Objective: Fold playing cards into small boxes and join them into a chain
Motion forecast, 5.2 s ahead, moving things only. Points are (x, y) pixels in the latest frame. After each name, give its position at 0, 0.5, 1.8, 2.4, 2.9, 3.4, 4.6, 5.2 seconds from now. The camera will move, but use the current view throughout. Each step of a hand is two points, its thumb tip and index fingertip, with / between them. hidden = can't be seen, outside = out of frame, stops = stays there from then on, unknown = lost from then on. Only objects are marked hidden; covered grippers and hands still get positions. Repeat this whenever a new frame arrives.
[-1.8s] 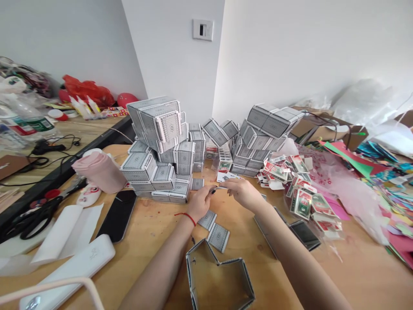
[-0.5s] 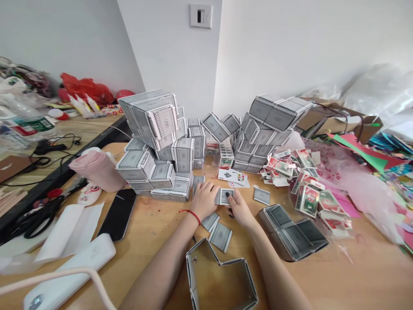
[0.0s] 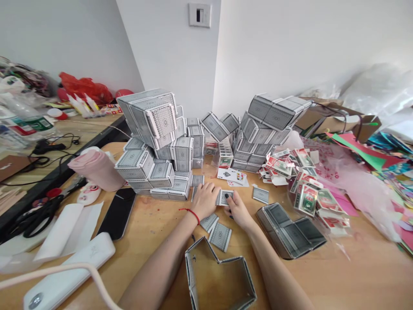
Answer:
chain of folded playing cards: (222, 198) (223, 195) (219, 210) (235, 206) (233, 211) (228, 209) (227, 207) (227, 186)
left hand: (216, 196)/(219, 194) (219, 198)/(223, 185) (211, 180)/(216, 175) (220, 193)/(220, 195) (220, 193)/(222, 197) (219, 189)/(223, 190) (223, 183)/(229, 185) (223, 197)/(226, 177)
right hand: (226, 195)/(230, 200) (229, 192)/(230, 195) (222, 195)/(212, 207) (231, 201)/(222, 196) (231, 200)/(220, 198) (230, 192)/(217, 201) (229, 191)/(215, 200) (239, 201)/(228, 186)

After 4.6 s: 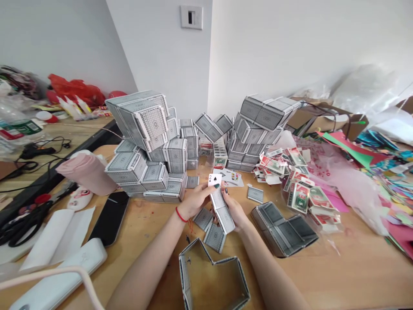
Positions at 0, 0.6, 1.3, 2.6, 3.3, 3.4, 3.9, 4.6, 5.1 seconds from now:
chain of folded playing cards: (221, 208) (220, 187) (221, 199) (219, 202) (210, 198) (209, 198) (212, 205) (216, 204) (218, 206)
left hand: (216, 184)/(222, 186) (217, 198)/(220, 178) (214, 201)/(216, 194) (214, 209)/(215, 199) (210, 181)/(216, 172) (207, 178)/(212, 169) (215, 184)/(215, 177) (216, 188)/(221, 183) (213, 192)/(221, 183)
right hand: (223, 192)/(210, 201) (231, 202)/(222, 187) (224, 199)/(226, 201) (220, 201)/(221, 203) (216, 205)/(214, 208) (215, 206)/(212, 205) (214, 201)/(211, 205) (218, 199)/(216, 204) (218, 199)/(215, 203)

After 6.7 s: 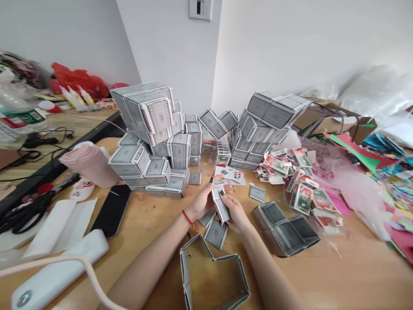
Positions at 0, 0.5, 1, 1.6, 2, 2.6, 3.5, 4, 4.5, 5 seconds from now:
chain of folded playing cards: (220, 201) (201, 194) (202, 195) (200, 192) (201, 192) (204, 191) (200, 185) stops
ace of spades playing card: (225, 173) (225, 173) (221, 172) (222, 172) (222, 171) (226, 183) (221, 202) (223, 202) (223, 203) (223, 205)
left hand: (214, 181)/(224, 177) (198, 174)/(206, 177) (199, 174)/(211, 175) (195, 174)/(205, 176) (198, 175)/(205, 175) (208, 183)/(207, 175) (194, 174)/(201, 172) stops
right hand: (221, 195)/(219, 201) (227, 186)/(224, 186) (223, 178)/(225, 166) (226, 181)/(225, 171) (227, 177)/(226, 174) (229, 188)/(226, 182) (220, 208)/(217, 197) (220, 207)/(218, 196) (222, 209)/(218, 198) (221, 213)/(217, 200)

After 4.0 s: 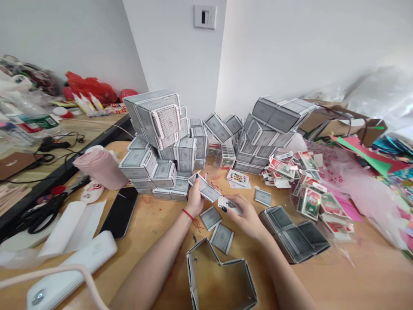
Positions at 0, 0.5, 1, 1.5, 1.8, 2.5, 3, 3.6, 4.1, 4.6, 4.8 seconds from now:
left hand: (200, 178)/(206, 174) (200, 177)/(207, 173) (199, 177)/(206, 173) (206, 180)/(209, 174) (206, 181)/(208, 177) (205, 180)/(206, 177) (204, 181)/(205, 180) (210, 184)/(211, 177) (206, 180)/(208, 177) (210, 183)/(212, 176) (205, 179)/(213, 178)
right hand: (226, 210)/(224, 199) (228, 213)/(224, 201) (227, 216)/(223, 203) (224, 210)/(223, 198) (221, 211)/(221, 198) (223, 205)/(225, 194) (226, 205)/(225, 207) (225, 205)/(225, 209) (232, 212)/(231, 215) (238, 202)/(240, 206) (234, 203)/(237, 206)

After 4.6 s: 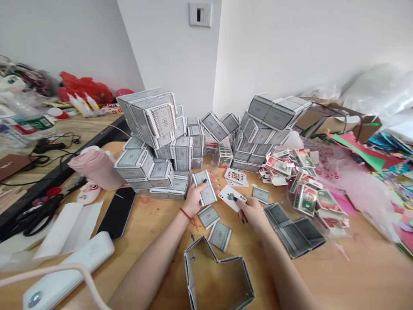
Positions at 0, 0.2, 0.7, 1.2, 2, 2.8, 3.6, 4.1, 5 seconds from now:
chain of folded playing cards: (205, 188) (204, 190) (210, 200) (210, 209) (211, 188) (206, 189) (206, 194) stops
ace of spades playing card: (232, 198) (230, 199) (225, 199) (223, 191) (227, 197) stops
folded playing card square: (208, 217) (208, 217) (208, 217) (209, 226) stops
left hand: (207, 181)/(209, 175) (202, 177)/(210, 177) (213, 186)/(222, 196) (219, 199)/(223, 207) (215, 188)/(218, 177) (200, 176)/(206, 171) (194, 173)/(203, 180) stops
right hand: (235, 201)/(237, 204) (232, 202)/(234, 204) (228, 199)/(231, 188) (232, 192)/(229, 197) (228, 197)/(232, 197) (219, 205)/(222, 189) (214, 206)/(215, 210) (215, 205)/(216, 210) (216, 206)/(218, 212)

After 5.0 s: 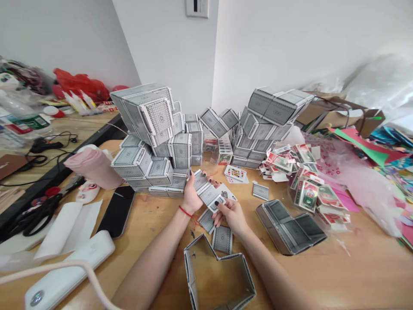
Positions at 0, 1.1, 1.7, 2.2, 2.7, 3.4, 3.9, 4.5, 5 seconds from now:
chain of folded playing cards: (208, 192) (207, 194) (207, 192) (209, 193) (212, 190) (219, 207) (215, 203) (216, 205) (216, 201)
ace of spades playing card: (225, 195) (225, 195) (226, 195) (226, 194) (225, 188) (221, 187) (215, 183) stops
left hand: (193, 171)/(204, 177) (197, 174)/(204, 181) (194, 172)/(204, 178) (198, 174)/(207, 180) (220, 192)/(221, 189) (218, 191)/(218, 186) (212, 186)/(210, 185) (216, 186)/(212, 188) (217, 186)/(214, 188)
right hand: (215, 204)/(218, 209) (215, 204)/(216, 209) (214, 204)/(215, 210) (215, 203)/(216, 207) (235, 188)/(230, 189) (225, 190)/(223, 188) (218, 186)/(217, 186) (220, 189)/(220, 189) (224, 184)/(222, 188)

